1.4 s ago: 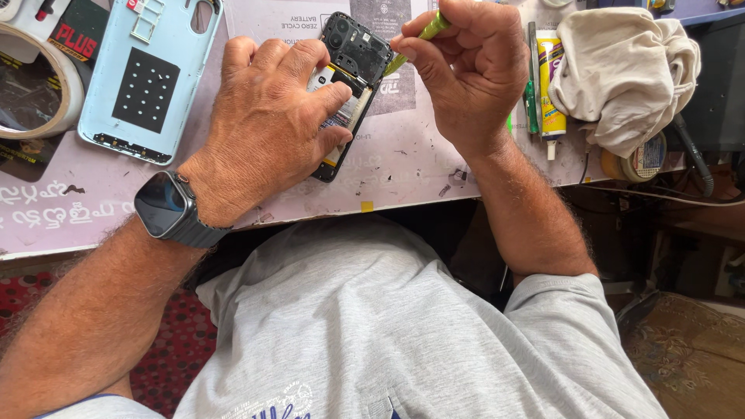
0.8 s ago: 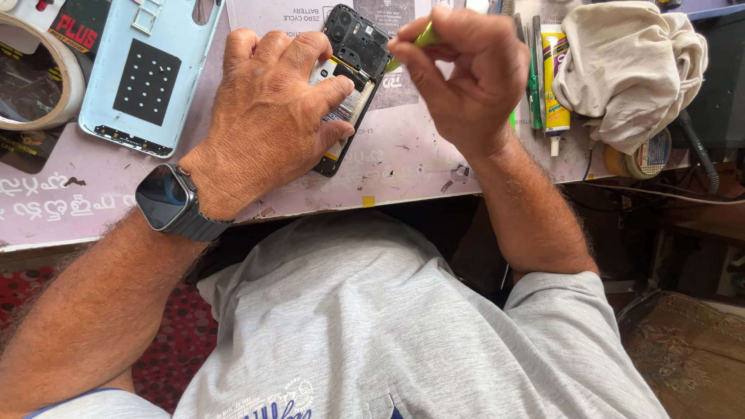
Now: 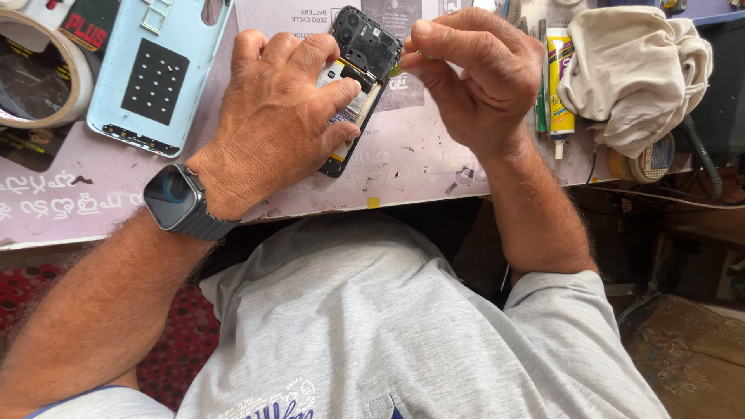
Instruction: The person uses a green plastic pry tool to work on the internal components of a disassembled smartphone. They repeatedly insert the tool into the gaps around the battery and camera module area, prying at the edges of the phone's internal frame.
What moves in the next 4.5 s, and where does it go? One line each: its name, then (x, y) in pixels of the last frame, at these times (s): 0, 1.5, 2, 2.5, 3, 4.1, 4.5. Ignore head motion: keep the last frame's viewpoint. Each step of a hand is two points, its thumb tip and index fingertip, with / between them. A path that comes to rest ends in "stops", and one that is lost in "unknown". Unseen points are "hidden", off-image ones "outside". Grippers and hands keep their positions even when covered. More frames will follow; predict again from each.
left hand: (356, 136)/(352, 89) (355, 135)/(353, 93) (352, 134)/(352, 91) (353, 133)/(351, 93) (344, 77)/(356, 63) (331, 66)/(359, 41) (340, 72)/(368, 43)
right hand: (400, 59)/(418, 34) (392, 58)/(396, 25) (388, 61)/(395, 19) (388, 67)/(399, 31) (394, 74)/(405, 43) (399, 72)/(411, 35) (396, 74)/(409, 38)

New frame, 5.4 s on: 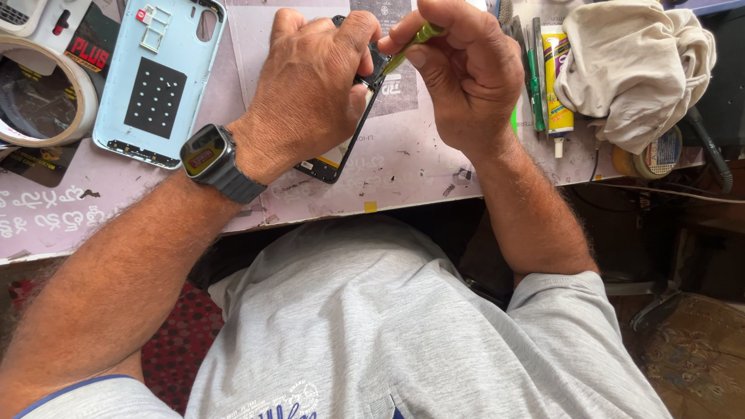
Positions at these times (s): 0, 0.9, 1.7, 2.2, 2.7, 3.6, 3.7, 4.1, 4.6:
green precision screwdriver-like tool: (413, 43) (440, 25) (383, 11) (386, 16) (378, 31) (366, 5) (361, 8) (349, 37) (369, 23)
left hand: (354, 78)/(375, 47) (163, 136)/(158, 105) (352, 140)/(337, 95) stops
right hand: (410, 51)/(424, 3) (454, 14)/outside (377, 23)/outside (381, 21)/outside (368, 33)/(381, 15) (346, 9)/outside (341, 33)/outside (346, 33)/(334, 8) (358, 46)/(358, 2)

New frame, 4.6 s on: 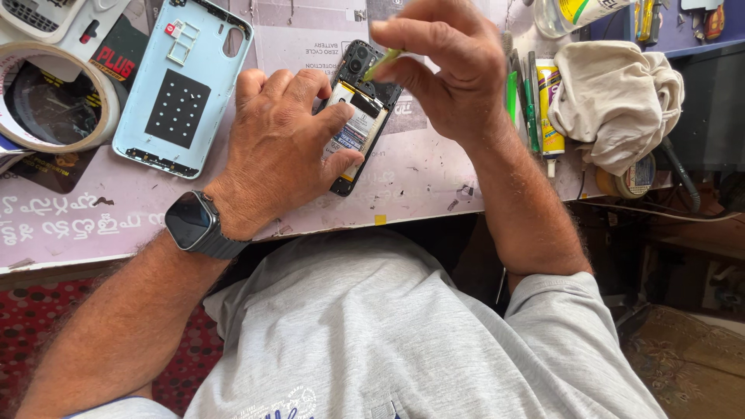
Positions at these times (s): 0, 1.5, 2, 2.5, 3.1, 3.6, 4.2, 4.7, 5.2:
green precision screwdriver-like tool: (389, 56) (389, 62) (381, 68) (383, 63) (389, 60) (384, 62) (383, 68) (382, 65) (383, 72)
left hand: (358, 163)/(347, 119) (372, 157)/(328, 39) (338, 103)/(213, 4) (330, 99)/(289, 40) (308, 106)/(234, 21) (321, 102)/(292, 44) (344, 125)/(339, 113) (345, 129)/(340, 106) (349, 82)/(357, 7)

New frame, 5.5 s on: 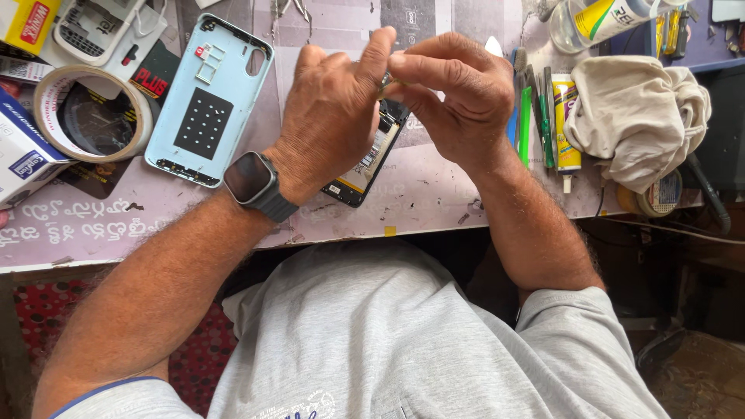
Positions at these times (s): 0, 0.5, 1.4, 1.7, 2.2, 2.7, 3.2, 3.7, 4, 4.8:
green precision screwdriver-like tool: (398, 84) (400, 84) (398, 81) (403, 76) (399, 78) (403, 71) (417, 67) (475, 14) (446, 46) (416, 45)
left hand: (369, 88)/(384, 25) (354, 90)/(373, 23) (344, 81)/(359, 12) (339, 77)/(368, 36) (356, 82)/(374, 47) (344, 79)/(376, 47) (357, 99)/(384, 52) (325, 77)/(326, 58) (202, 103)/(203, 101) (367, 125)/(343, 107)
right hand: (382, 93)/(393, 65) (392, 97)/(401, 68) (383, 93)/(396, 58) (392, 84)/(399, 49) (391, 86)/(397, 53) (390, 79)/(400, 38) (411, 75)/(423, 33) outside (459, 38)/outside (414, 44)/(452, 16)

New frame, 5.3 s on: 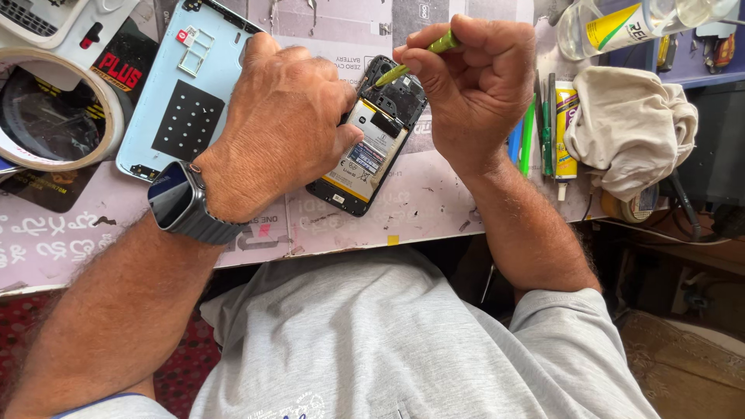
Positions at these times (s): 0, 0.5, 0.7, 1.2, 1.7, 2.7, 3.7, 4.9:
green precision screwdriver-like tool: (419, 57) (419, 57) (418, 58) (418, 59) (422, 58) (393, 84) (388, 80) (394, 76)
right hand: (415, 58)/(462, 32) (416, 61)/(463, 33) (414, 61)/(460, 36) (416, 56)/(467, 35) (420, 57)/(470, 36) (403, 77)/(414, 65) (392, 73)/(397, 53) (384, 97)/(399, 56)

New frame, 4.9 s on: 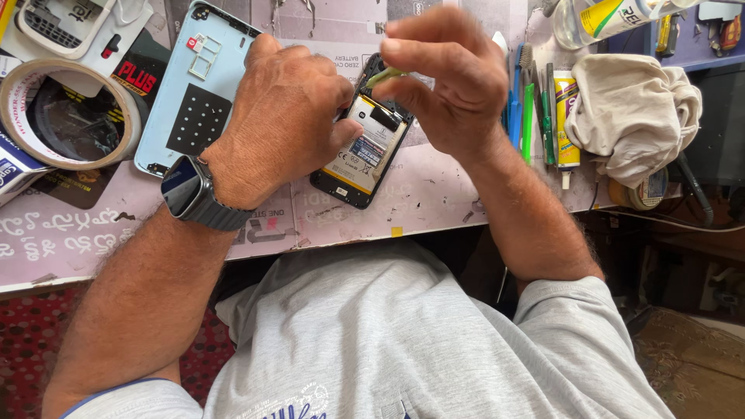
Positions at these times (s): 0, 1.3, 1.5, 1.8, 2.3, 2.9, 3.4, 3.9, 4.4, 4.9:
green precision screwdriver-like tool: (387, 73) (382, 77) (384, 76) (388, 69) (397, 61) (384, 83) (392, 78) (399, 68) (394, 74) (400, 78)
left hand: (361, 132)/(345, 107) (357, 134)/(343, 108) (359, 134)/(347, 108) (356, 131)/(343, 109) (245, 93)/outside (216, 71)/outside (351, 92)/(376, 40) (349, 91)/(375, 29) (357, 84)/(376, 27) (353, 87)/(378, 30)
right hand: (379, 94)/(390, 53) (388, 74)/(390, 48) (383, 98)/(387, 59) (380, 85)/(388, 48) (391, 74)/(400, 33) (387, 80)/(388, 56) (391, 81)/(397, 52) (391, 76)/(400, 47) (391, 82)/(400, 51) (388, 91)/(401, 56)

